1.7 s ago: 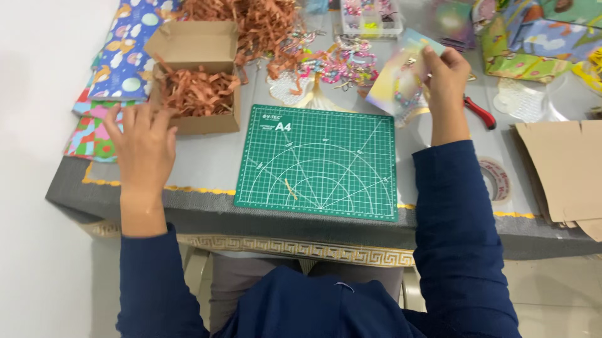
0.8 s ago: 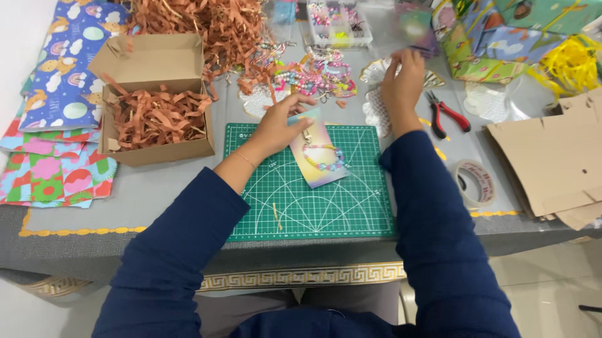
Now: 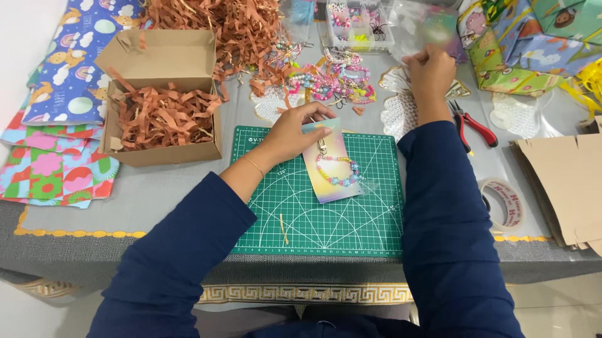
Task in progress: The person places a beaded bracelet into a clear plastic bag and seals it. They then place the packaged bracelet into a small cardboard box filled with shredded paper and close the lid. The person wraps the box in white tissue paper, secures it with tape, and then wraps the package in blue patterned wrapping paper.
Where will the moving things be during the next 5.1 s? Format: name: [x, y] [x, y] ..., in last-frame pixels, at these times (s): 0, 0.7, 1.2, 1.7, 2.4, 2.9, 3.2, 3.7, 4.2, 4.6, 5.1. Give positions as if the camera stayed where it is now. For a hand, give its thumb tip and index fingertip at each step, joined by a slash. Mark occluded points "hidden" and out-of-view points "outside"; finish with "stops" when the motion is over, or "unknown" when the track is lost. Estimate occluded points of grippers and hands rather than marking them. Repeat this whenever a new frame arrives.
clear plastic bag: hidden hidden hidden hidden [346, 87] [339, 90] [324, 107] [307, 118] [325, 131] [325, 143] [322, 146]
bunch of clear plastic bags: [416, 30] [436, 28] [434, 22] [441, 32] [364, 58] [392, 29] [439, 31] [425, 47] [425, 47] hidden hidden
left hand: [330, 130]/[334, 119] [330, 127]/[334, 115] [332, 124]/[334, 118] [330, 120]/[330, 110] [335, 120]/[330, 112] [322, 108]/[313, 110] [312, 98]/[315, 95] [303, 85]/[308, 90] [335, 106]/[335, 108] [335, 114]/[329, 122] [337, 118]/[326, 128]
right hand: [406, 56]/[418, 65] [459, 33]/[478, 11] [460, 8]/outside outside [358, 32]/[350, 28] [420, 1]/outside [470, 26]/[478, 14] [433, 35]/[481, 18] [361, 98]/[365, 84] [360, 105]/[370, 93] [348, 113]/[347, 100]

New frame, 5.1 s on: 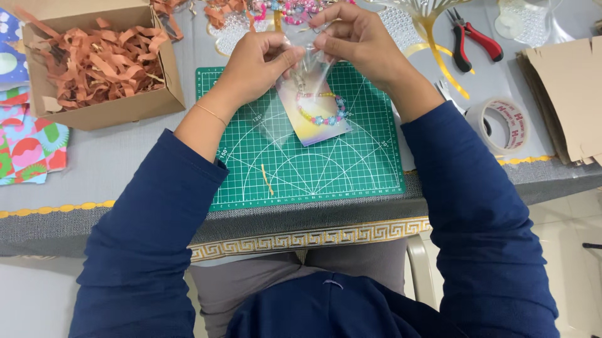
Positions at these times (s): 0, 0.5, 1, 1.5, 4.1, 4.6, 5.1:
clear plastic bag: [290, 89] [288, 97] [285, 94] [285, 96] [259, 89] [276, 82] [281, 86]
left hand: [303, 52]/[292, 67] [300, 47]/[293, 38] [300, 44]/[295, 41] [301, 49]/[309, 28] unknown
right hand: [315, 44]/[313, 27] [310, 53]/[313, 30] [311, 47]/[315, 45] [305, 56]/[314, 50] [302, 48]/[304, 45] [311, 41]/[315, 38] [330, 18]/[325, 25]

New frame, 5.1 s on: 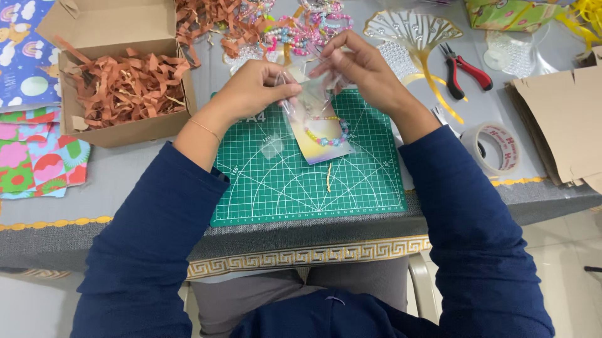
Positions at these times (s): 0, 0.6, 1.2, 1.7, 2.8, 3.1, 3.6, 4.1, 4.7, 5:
beaded bracelet on pastel backing card: [319, 126] [319, 113] [347, 61] [351, 47] [379, 44] [390, 45] [384, 55] [353, 50] [342, 56] [341, 58]
clear plastic bag: [287, 111] [286, 104] [275, 100] [278, 100] [279, 103] [282, 104] [283, 104] [280, 104] stops
left hand: [302, 88]/[299, 96] [295, 89]/[291, 99] [291, 81]/[283, 97] [290, 80]/[283, 94] [291, 83]/[284, 97] stops
right hand: [333, 54]/[327, 59] [326, 81]/[318, 74] [373, 51]/[377, 45] [382, 35]/[389, 28] [420, 28]/[422, 8] [425, 30]/[420, 22] [419, 51]/[423, 38] [389, 40]/[382, 36] [376, 41]/[367, 35] [374, 38]/[364, 34]

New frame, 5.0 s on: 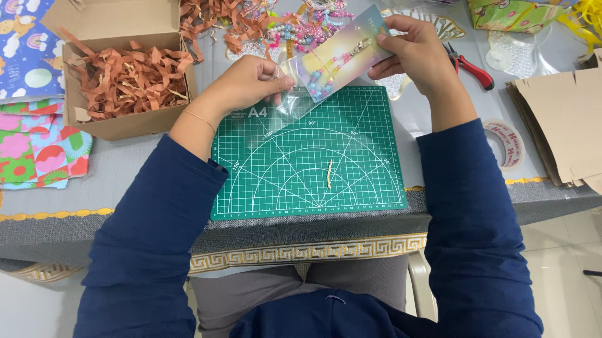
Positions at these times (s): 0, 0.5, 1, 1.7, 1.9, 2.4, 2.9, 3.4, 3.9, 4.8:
beaded bracelet on pastel backing card: [344, 54] [345, 46] [345, 51] [341, 55] [341, 55] [340, 57] [340, 58] [339, 59] [336, 60] [308, 87]
clear plastic bag: [278, 103] [274, 97] [275, 105] [274, 109] [273, 109] [275, 111] [274, 115] [274, 119] [274, 120] [274, 133]
left hand: [293, 81]/[284, 96] [291, 77]/[285, 95] [286, 69]/[286, 92] [288, 73]/[284, 93] [285, 69]/[281, 91] [288, 72]/[282, 90] [299, 88]/[284, 80] [302, 93]/[286, 71] [299, 84]/[293, 83] [297, 79]/[303, 75]
right hand: [377, 36]/[367, 32] [382, 30]/[378, 25] [382, 34]/[372, 28] [378, 34]/[368, 30] [379, 35]/[369, 29] [377, 34]/[368, 31] [376, 37]/[366, 33] [374, 37]/[365, 35] [372, 39]/[361, 35] [334, 63]/[325, 53]

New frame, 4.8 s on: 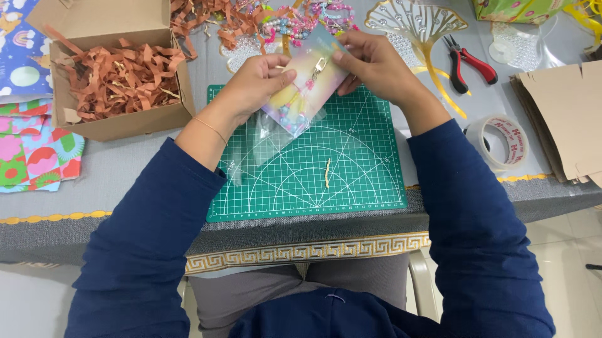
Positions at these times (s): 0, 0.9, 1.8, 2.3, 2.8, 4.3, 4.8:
beaded bracelet on pastel backing card: [307, 82] [296, 58] [300, 64] [296, 80] [295, 79] [305, 68] [303, 67]
clear plastic bag: [273, 129] [285, 117] [297, 115] [287, 127] [295, 129] [312, 120] [303, 115]
left hand: [295, 73]/[301, 69] [282, 54]/[287, 49] [291, 69]/[281, 39] [307, 77]/[307, 69] [295, 77]/[283, 89] [290, 63]/[283, 67] [289, 54]/[283, 61]
right hand: [333, 56]/[325, 46] [313, 59]/[322, 60] [323, 61]/[327, 64] [311, 71]/[314, 69] [314, 68]/[319, 69] [326, 54]/[330, 53] [331, 51]/[334, 54]

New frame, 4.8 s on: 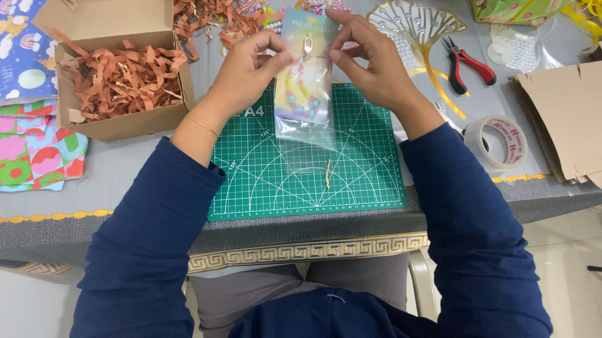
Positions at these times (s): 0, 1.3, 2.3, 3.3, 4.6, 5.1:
beaded bracelet on pastel backing card: [306, 68] [304, 63] [297, 99] [283, 114] [314, 80] [320, 81]
clear plastic bag: [306, 115] [296, 112] [295, 109] [282, 112] [314, 78] [321, 80]
thin orange paper strip: [327, 174] [327, 174] [327, 174] [327, 174] [339, 176] hidden
left hand: [291, 55]/[286, 61] [289, 47]/[284, 49] [289, 39]/[286, 43] [289, 41]/[283, 45] [332, 173]/[328, 178] [179, 74]/[176, 75]
right hand: [333, 51]/[336, 54] [340, 37]/[333, 32] [330, 47]/[312, 43] [308, 64]/[311, 65] [361, 31]/[360, 51] [359, 27]/[360, 45]

